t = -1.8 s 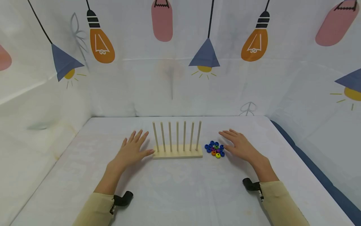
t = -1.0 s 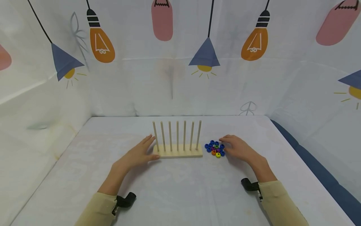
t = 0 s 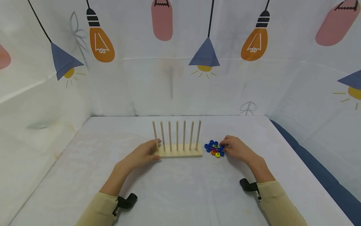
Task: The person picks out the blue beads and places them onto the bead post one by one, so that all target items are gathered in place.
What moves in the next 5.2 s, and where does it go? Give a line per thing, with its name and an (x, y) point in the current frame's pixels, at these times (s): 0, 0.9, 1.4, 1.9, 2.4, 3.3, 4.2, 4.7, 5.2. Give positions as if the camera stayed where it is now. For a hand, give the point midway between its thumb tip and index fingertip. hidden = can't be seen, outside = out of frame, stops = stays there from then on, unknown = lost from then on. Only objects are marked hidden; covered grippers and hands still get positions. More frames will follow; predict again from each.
blue bead: (222, 146) (223, 146) (222, 144) (219, 138) (215, 131) (212, 120) (204, 119) (201, 119) (199, 121)
right hand: (224, 150) (224, 149) (224, 144) (220, 139) (216, 132) (213, 121) (204, 120) (201, 120) (199, 122)

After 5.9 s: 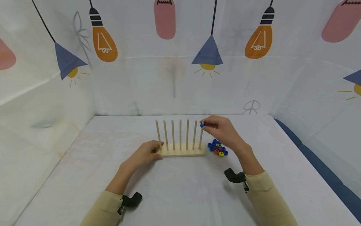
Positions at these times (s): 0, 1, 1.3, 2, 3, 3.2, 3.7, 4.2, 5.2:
blue bead: (202, 125) (201, 133) (200, 137) (200, 141) (199, 146) stops
right hand: (202, 127) (202, 136) (201, 139) (200, 144) (200, 148) (200, 149) (199, 150) (201, 148) (211, 141)

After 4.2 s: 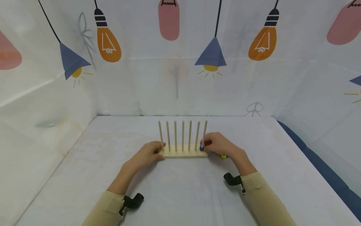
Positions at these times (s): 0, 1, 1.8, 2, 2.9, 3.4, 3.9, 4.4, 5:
blue bead: hidden hidden (215, 144) (215, 144) (215, 143) (214, 140) (214, 138) (213, 135) (214, 131)
right hand: (203, 149) (214, 143) (216, 145) (215, 146) (216, 145) (215, 142) (214, 139) (214, 136) (215, 132)

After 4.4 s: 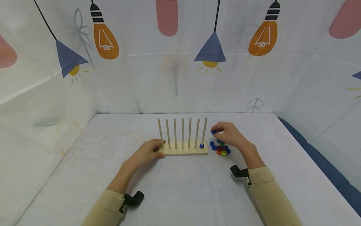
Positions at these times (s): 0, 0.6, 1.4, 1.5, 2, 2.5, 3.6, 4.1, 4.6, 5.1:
blue bead: (213, 132) (214, 129) (214, 125) (214, 124) (214, 121) (214, 118) (210, 116) (207, 116) (206, 118) (205, 119)
right hand: (214, 133) (215, 130) (214, 126) (214, 125) (213, 123) (214, 119) (210, 117) (206, 117) (205, 119) (205, 120)

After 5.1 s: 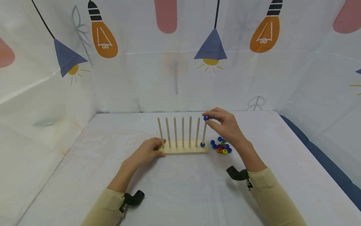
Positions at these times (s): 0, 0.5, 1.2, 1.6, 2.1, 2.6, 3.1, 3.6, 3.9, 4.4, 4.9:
blue bead: (206, 118) (206, 120) (205, 125) (204, 127) (205, 130) (204, 133) (204, 135) (204, 137) (203, 139) (203, 142) (202, 143)
right hand: (205, 119) (205, 122) (205, 126) (205, 128) (204, 131) (204, 135) (204, 137) (204, 139) (204, 141) (203, 143) (203, 145)

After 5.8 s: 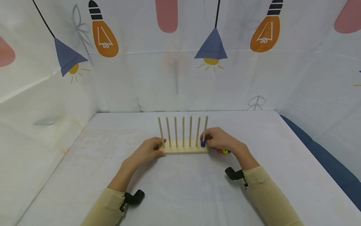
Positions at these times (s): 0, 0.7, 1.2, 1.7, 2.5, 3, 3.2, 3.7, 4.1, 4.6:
blue bead: (212, 142) (212, 142) (212, 142) (212, 142) (211, 140) (211, 140) (211, 139) (211, 137) (212, 136) (213, 133)
right hand: (205, 144) (209, 141) (211, 141) (212, 141) (212, 141) (211, 141) (211, 140) (212, 139) (213, 137) (213, 134)

